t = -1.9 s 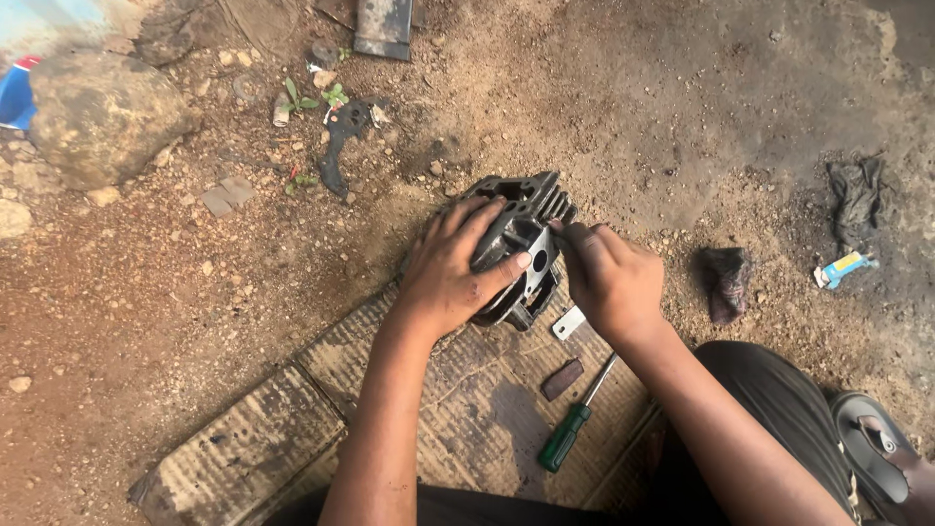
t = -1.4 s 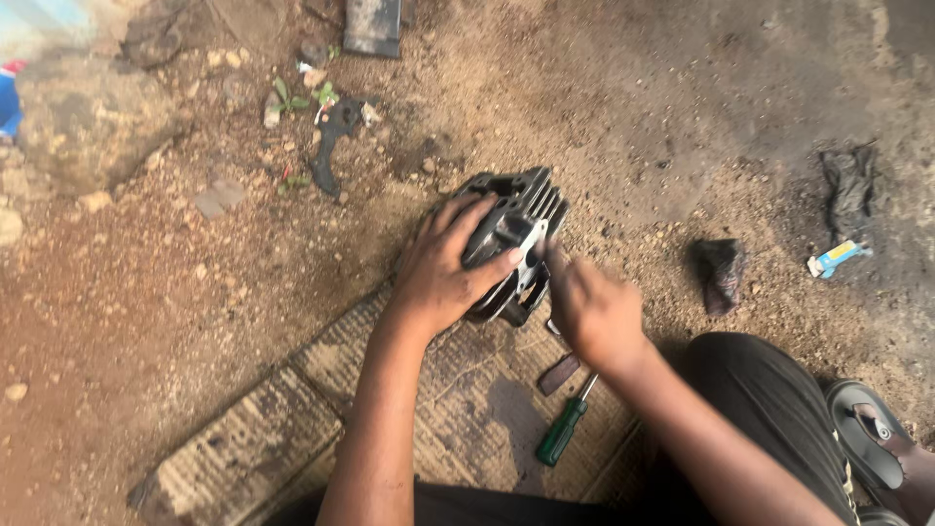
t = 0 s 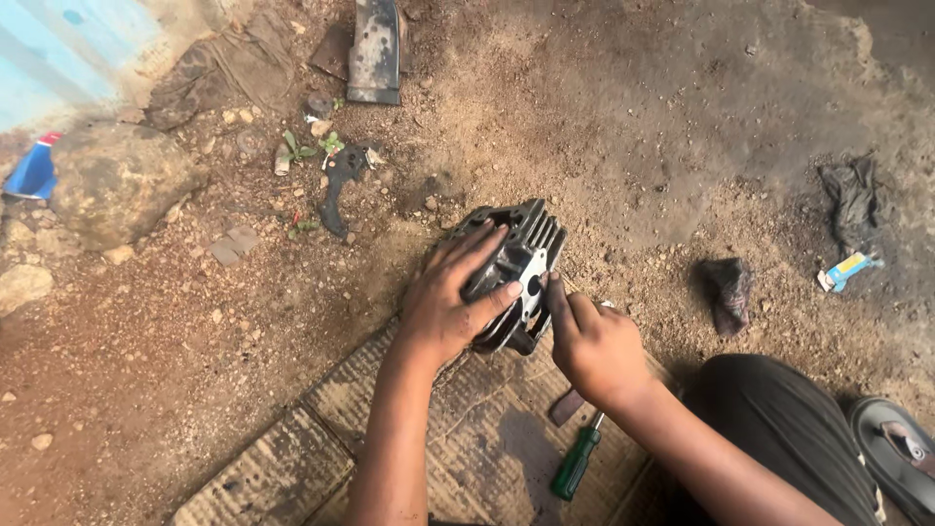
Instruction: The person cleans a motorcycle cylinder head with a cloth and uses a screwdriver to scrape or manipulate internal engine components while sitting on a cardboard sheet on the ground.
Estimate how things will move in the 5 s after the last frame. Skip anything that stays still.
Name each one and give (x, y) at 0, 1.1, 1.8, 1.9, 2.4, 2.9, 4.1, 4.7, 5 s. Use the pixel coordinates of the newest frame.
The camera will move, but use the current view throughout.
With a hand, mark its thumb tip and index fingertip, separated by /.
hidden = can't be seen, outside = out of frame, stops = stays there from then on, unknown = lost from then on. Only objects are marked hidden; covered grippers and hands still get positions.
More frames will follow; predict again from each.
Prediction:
small dark piece of sandpaper: (546, 279) hidden hidden hidden (627, 191) (569, 266) (583, 253) (557, 263) (558, 265)
right hand: (572, 309)/(554, 267) (533, 266)/(506, 216) (535, 234)/(518, 208) (536, 231)/(520, 211) (646, 176)/(645, 180) (576, 270)/(575, 260) (582, 248)/(583, 271) (561, 259)/(560, 280) (562, 261)/(559, 278)

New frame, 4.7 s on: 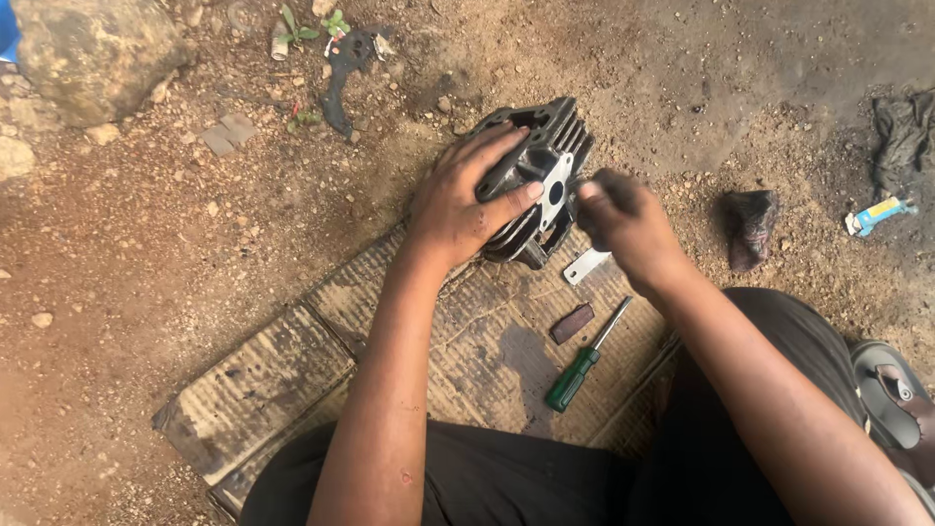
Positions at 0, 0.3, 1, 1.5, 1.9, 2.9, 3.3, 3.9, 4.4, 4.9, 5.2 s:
small dark piece of sandpaper: (580, 186) (581, 188) (604, 199) (590, 176) (602, 154) (605, 176) (589, 201) (602, 134) (595, 157) (702, 122) (569, 197)
left hand: (541, 199)/(513, 136) (540, 196)/(511, 133) (534, 194)/(513, 139) (542, 199)/(512, 136) (542, 197)/(511, 137) (545, 194)/(517, 136) (550, 198)/(522, 133) (555, 196)/(526, 130) (551, 199)/(524, 135) (554, 197)/(521, 135) (537, 165)/(527, 131)
right hand: (585, 182)/(580, 205) (585, 184)/(579, 202) (603, 178)/(613, 198) (602, 173)/(625, 197) (608, 167)/(624, 186) (601, 176)/(618, 196) (603, 182)/(620, 204) (640, 143)/(608, 124) (624, 154)/(601, 150) (710, 127)/(698, 124) (587, 191)/(600, 180)

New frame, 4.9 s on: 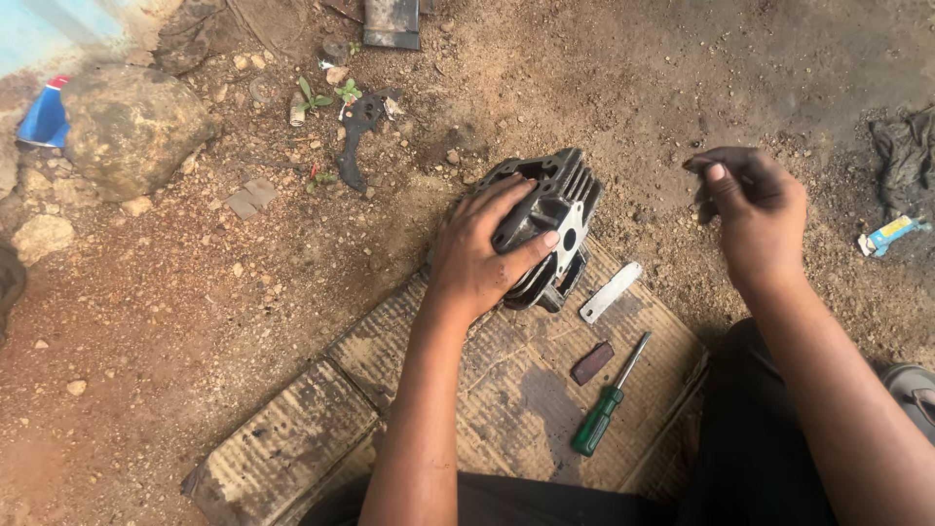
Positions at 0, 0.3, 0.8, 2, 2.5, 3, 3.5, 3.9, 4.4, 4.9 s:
small dark piece of sandpaper: (697, 167) (573, 243) (556, 252) (591, 208) (571, 236) (564, 249) (603, 225) (575, 234) (563, 250) (564, 259)
left hand: (559, 245)/(523, 186) (540, 217)/(529, 182) (536, 216)/(526, 183) (544, 224)/(534, 191) (541, 223)/(530, 185) (545, 221)/(533, 185) (535, 222)/(529, 189) stops
right hand: (705, 171)/(693, 168) (591, 236)/(602, 225) (567, 254)/(578, 244) (586, 218)/(593, 221) (573, 230)/(576, 235) (583, 233)/(589, 234) (622, 245)/(616, 227) (587, 254)/(584, 230) (566, 269)/(574, 254) (564, 264)/(571, 262)

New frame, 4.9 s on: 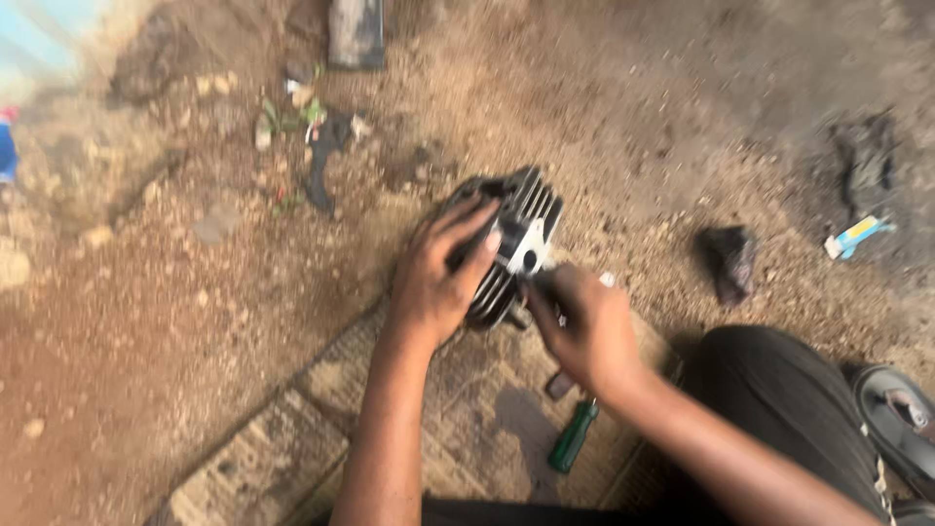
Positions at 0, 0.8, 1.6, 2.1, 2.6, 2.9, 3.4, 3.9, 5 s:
small dark piece of sandpaper: (526, 281) (529, 267) (530, 293) (511, 258) (532, 299) (519, 261) hidden hidden (540, 279)
right hand: (526, 285)/(533, 282) (533, 290)/(535, 281) (528, 286)/(533, 281) (526, 285)/(530, 280) (530, 299)/(532, 292) (542, 272)/(534, 250) (505, 337)/(524, 263) (474, 364)/(530, 274) (516, 303)/(534, 291)

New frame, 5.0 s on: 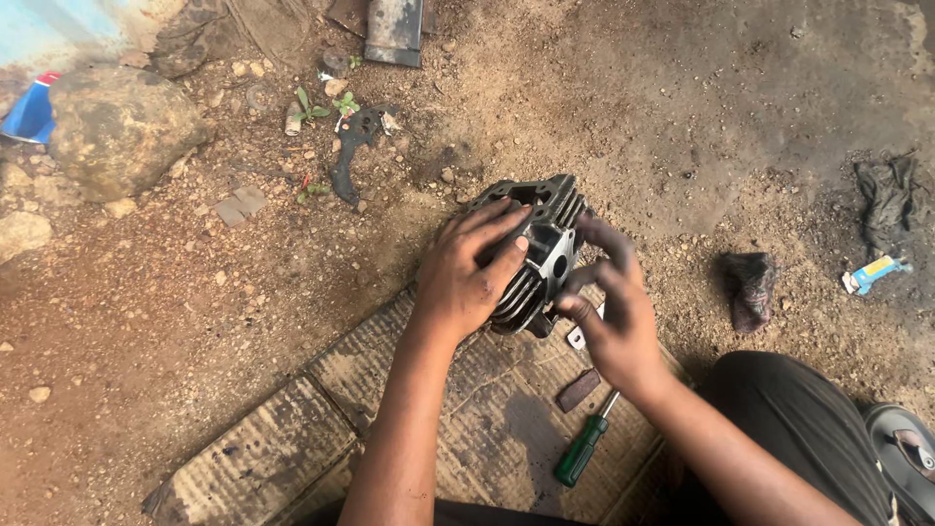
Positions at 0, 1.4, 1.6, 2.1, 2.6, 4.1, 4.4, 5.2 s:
small dark piece of sandpaper: (574, 282) hidden hidden hidden hidden (572, 245) (572, 246) (545, 257)
right hand: (547, 304)/(567, 293) (567, 256)/(595, 200) (563, 262)/(580, 204) (569, 267)/(585, 209) (580, 260)/(574, 190) (561, 244)/(588, 176) (558, 258)/(591, 221) (568, 286)/(551, 257)

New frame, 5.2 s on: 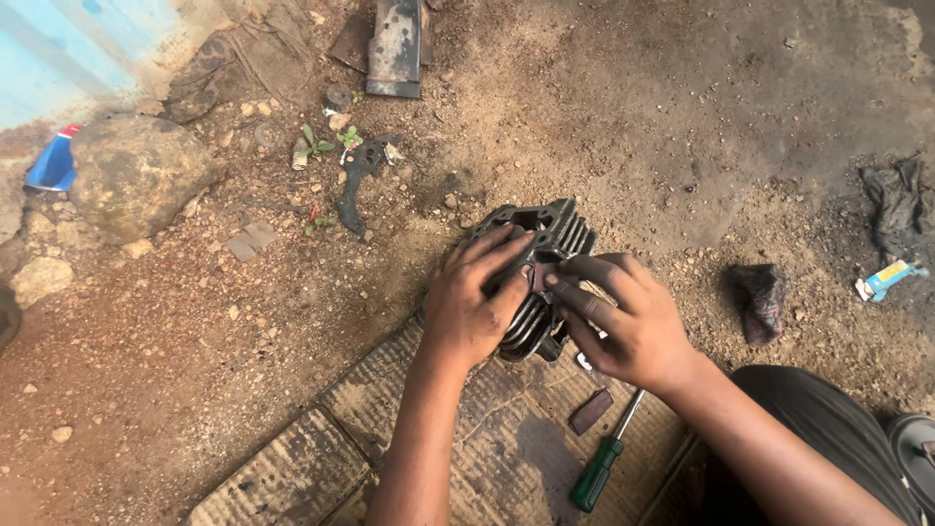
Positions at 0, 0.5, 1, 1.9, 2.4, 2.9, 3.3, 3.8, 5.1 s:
small dark piece of sandpaper: (542, 278) (571, 285) (556, 291) (570, 278) (567, 283) (562, 275) (554, 295) (567, 279) (584, 252)
right hand: (567, 305)/(548, 278) (589, 288)/(586, 276) (560, 312)/(562, 287) (554, 302)/(570, 263) (566, 290)/(576, 274) (556, 295)/(569, 283) (551, 300)/(565, 287) (552, 295)/(566, 282) (562, 284)/(575, 278)

